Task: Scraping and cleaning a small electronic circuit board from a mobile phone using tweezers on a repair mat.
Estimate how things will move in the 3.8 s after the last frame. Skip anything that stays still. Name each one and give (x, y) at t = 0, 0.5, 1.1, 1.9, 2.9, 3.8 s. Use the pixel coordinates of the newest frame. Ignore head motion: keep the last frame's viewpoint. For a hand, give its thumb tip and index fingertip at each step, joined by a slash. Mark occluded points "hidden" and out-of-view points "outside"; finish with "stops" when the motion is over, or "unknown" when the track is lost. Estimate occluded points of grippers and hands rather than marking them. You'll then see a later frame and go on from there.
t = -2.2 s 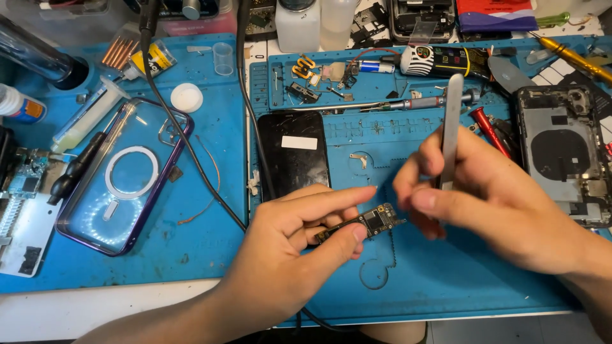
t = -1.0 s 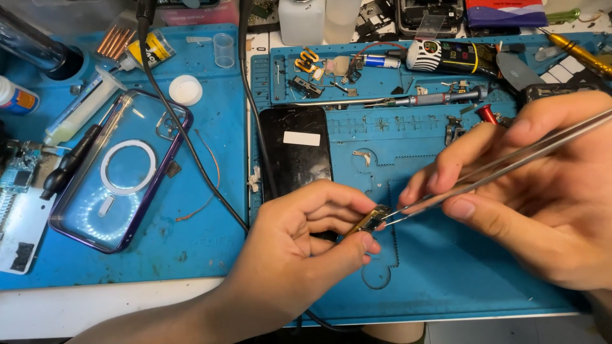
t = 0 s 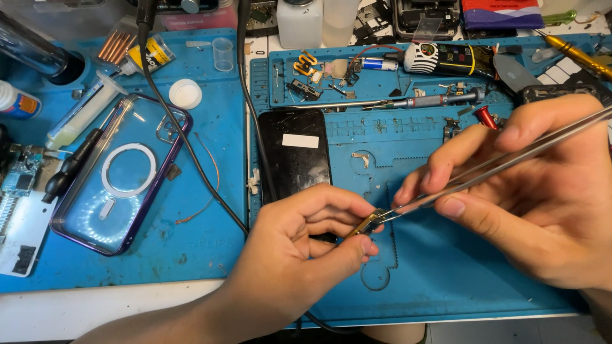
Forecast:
small phone circuit board: (361, 228) (360, 228) (361, 227) (359, 228) (343, 230) (343, 227)
curved metal tweezers: (507, 162) (510, 167) (511, 168) (505, 160) (517, 197) (504, 251)
left hand: (373, 247)/(374, 218) (374, 247)/(372, 216) (375, 248)/(373, 215) (378, 251)/(374, 213) (363, 234)/(373, 211) (360, 235)/(380, 214)
right hand: (453, 206)/(513, 146) (455, 206)/(520, 151) (453, 207)/(517, 155) (446, 201)/(504, 152) (461, 225)/(523, 181) (444, 252)/(431, 234)

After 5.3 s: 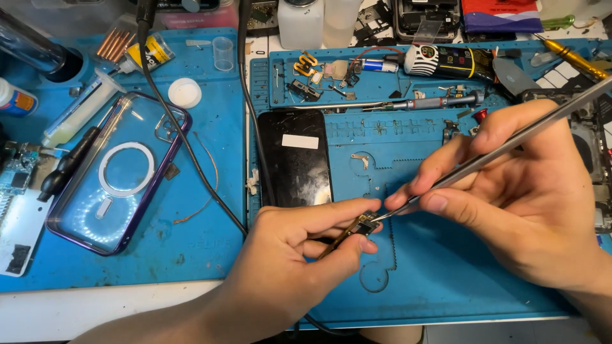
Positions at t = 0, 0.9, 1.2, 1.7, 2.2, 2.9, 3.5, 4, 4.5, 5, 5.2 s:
small phone circuit board: (348, 235) (343, 235) (344, 233) (346, 236) (346, 235) (345, 251) (344, 243) (351, 238) (359, 244) stops
curved metal tweezers: (497, 151) (500, 166) (501, 164) (497, 154) (498, 152) (503, 177) (499, 212) (480, 156) (439, 177) (435, 167) (433, 167)
left hand: (362, 242)/(378, 203) (360, 241)/(376, 206) (360, 239)/(377, 203) (363, 245)/(374, 213) (363, 241)/(381, 209) (360, 221)/(373, 221) (352, 214)/(365, 214) (351, 214)/(366, 221) (357, 229)/(368, 234) (354, 216)/(367, 222) (347, 206)/(357, 204)
right hand: (437, 204)/(482, 150) (436, 216)/(487, 172) (441, 214)/(488, 168) (436, 213)/(483, 160) (434, 210)/(480, 155) (441, 225)/(491, 166) (426, 231)/(483, 199) (422, 206)/(457, 202) (387, 229)/(434, 217) (392, 229)/(436, 208) (393, 228)/(435, 205)

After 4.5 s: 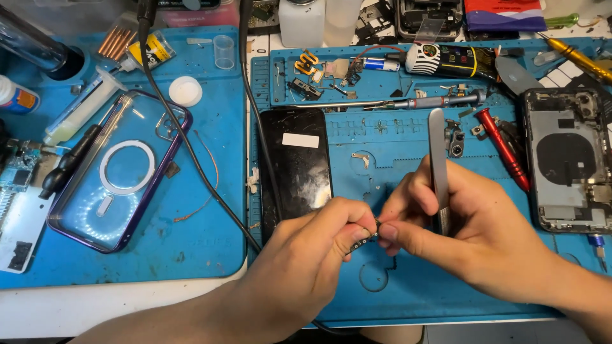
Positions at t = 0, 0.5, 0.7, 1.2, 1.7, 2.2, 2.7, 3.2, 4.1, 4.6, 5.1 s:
small phone circuit board: (359, 244) (360, 241) (359, 242) (378, 246) (409, 163) (425, 154) (425, 158) (422, 164) (384, 215) (392, 225) (396, 238)
curved metal tweezers: (439, 177) (435, 167) (434, 167) (441, 157) (501, 98) (522, 92) (518, 94) (517, 100) (503, 104) (524, 154) (526, 173)
left hand: (357, 228)/(367, 234) (353, 215)/(367, 222) (346, 206)/(356, 204) (360, 222)/(364, 222) (335, 182)/(355, 165) (346, 93)/(344, 87) (318, 68)/(357, 52) (401, 64)/(375, 73) (386, 228)/(408, 189) (393, 238)/(419, 201) (408, 261)/(420, 212)
right hand: (387, 229)/(434, 217) (392, 229)/(437, 208) (392, 228)/(435, 205) (405, 219)/(439, 196) (458, 141)/(484, 118) (475, 130)/(506, 108) (461, 130)/(501, 115) (454, 137)/(499, 114) (506, 123)/(492, 72) (513, 173)/(540, 115) (506, 200)/(547, 144)

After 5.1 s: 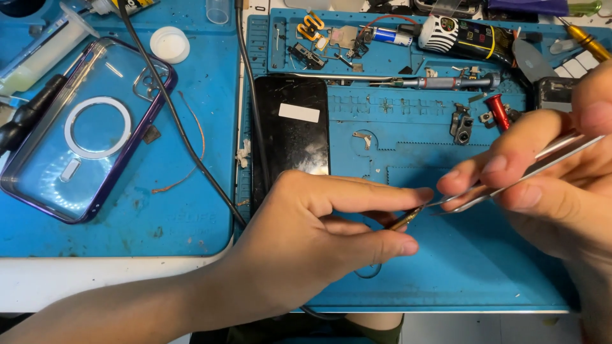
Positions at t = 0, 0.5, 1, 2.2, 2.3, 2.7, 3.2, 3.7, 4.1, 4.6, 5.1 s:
small phone circuit board: (400, 223) (399, 226) (397, 223) (403, 225) (404, 224) (403, 224) (404, 226) (403, 226) (400, 221) (394, 217) (386, 211)
curved metal tweezers: (545, 161) (545, 162) (536, 159) (552, 159) (550, 160) (544, 161) (542, 159) (540, 156) (544, 164) (526, 143) (519, 139)
left hand: (413, 247)/(427, 196) (414, 251)/(434, 196) (412, 244)/(430, 199) (411, 244)/(431, 204) (413, 245)/(430, 203) (409, 244)/(425, 203) (412, 243)/(430, 205) (410, 243)/(433, 205) (407, 238)/(427, 200) (403, 233)/(412, 195) (395, 221)/(414, 188)
right hand: (517, 188)/(574, 129) (517, 190)/(571, 132) (504, 191)/(570, 131) (528, 188)/(592, 126) (525, 190)/(589, 129) (524, 193)/(585, 139) (522, 192)/(581, 133) (517, 191)/(575, 131) (512, 197)/(584, 142) (490, 179)/(550, 130) (488, 169)/(544, 124)

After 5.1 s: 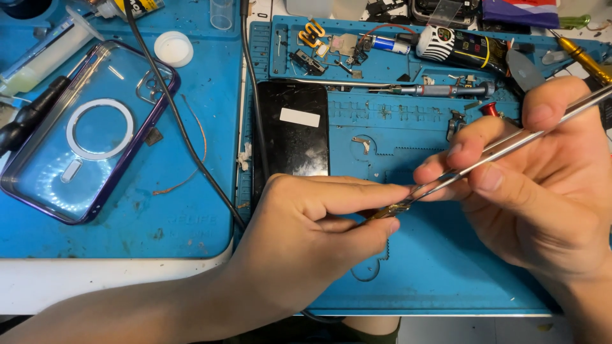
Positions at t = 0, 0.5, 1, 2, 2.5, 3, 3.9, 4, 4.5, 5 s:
small phone circuit board: (384, 212) (387, 213) (385, 213) (384, 212) (379, 210) (385, 211) (375, 210) (374, 212) (373, 212) (369, 212)
curved metal tweezers: (512, 143) (512, 143) (517, 167) (513, 154) (499, 138) (488, 130) (489, 129) (489, 128) (498, 125) (511, 114)
left hand: (393, 222)/(411, 191) (394, 224)/(408, 194) (395, 226)/(405, 187) (393, 223)/(408, 196) (390, 221)/(403, 188) (392, 225)/(410, 189) (387, 219)/(413, 189) (387, 221)/(412, 193) (384, 222)/(396, 199) (378, 219)/(393, 198)
right hand: (482, 172)/(536, 130) (481, 173)/(527, 131) (494, 193)/(556, 148) (480, 181)/(539, 141) (460, 172)/(502, 130) (458, 163)/(481, 127) (471, 160)/(486, 118) (470, 161)/(484, 118) (471, 168)/(488, 122) (488, 152)/(509, 105)

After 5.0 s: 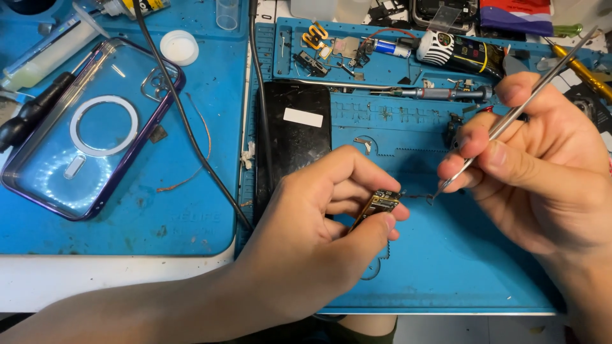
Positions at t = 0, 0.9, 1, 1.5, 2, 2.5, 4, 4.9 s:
small phone circuit board: (374, 210) (347, 202) (347, 202) (331, 151) (417, 111) (428, 113) (410, 150) outside
curved metal tweezers: (512, 117) (521, 122) (519, 124) (547, 102) (536, 107) (553, 101) (502, 110) (448, 160)
left hand: (383, 217)/(397, 197) (410, 208)/(412, 188) (405, 200)/(408, 195) (367, 158)/(371, 163) (470, 131)/(479, 130) (486, 136)/(498, 129) (450, 189)/(445, 175) (337, 63)/(345, 55)
right hand: (489, 153)/(509, 108) (475, 163)/(504, 119) (473, 168)/(502, 119) (492, 145)/(497, 112) (463, 143)/(470, 133) (474, 144)/(501, 111) (453, 176)/(457, 157) (445, 189)/(413, 191)

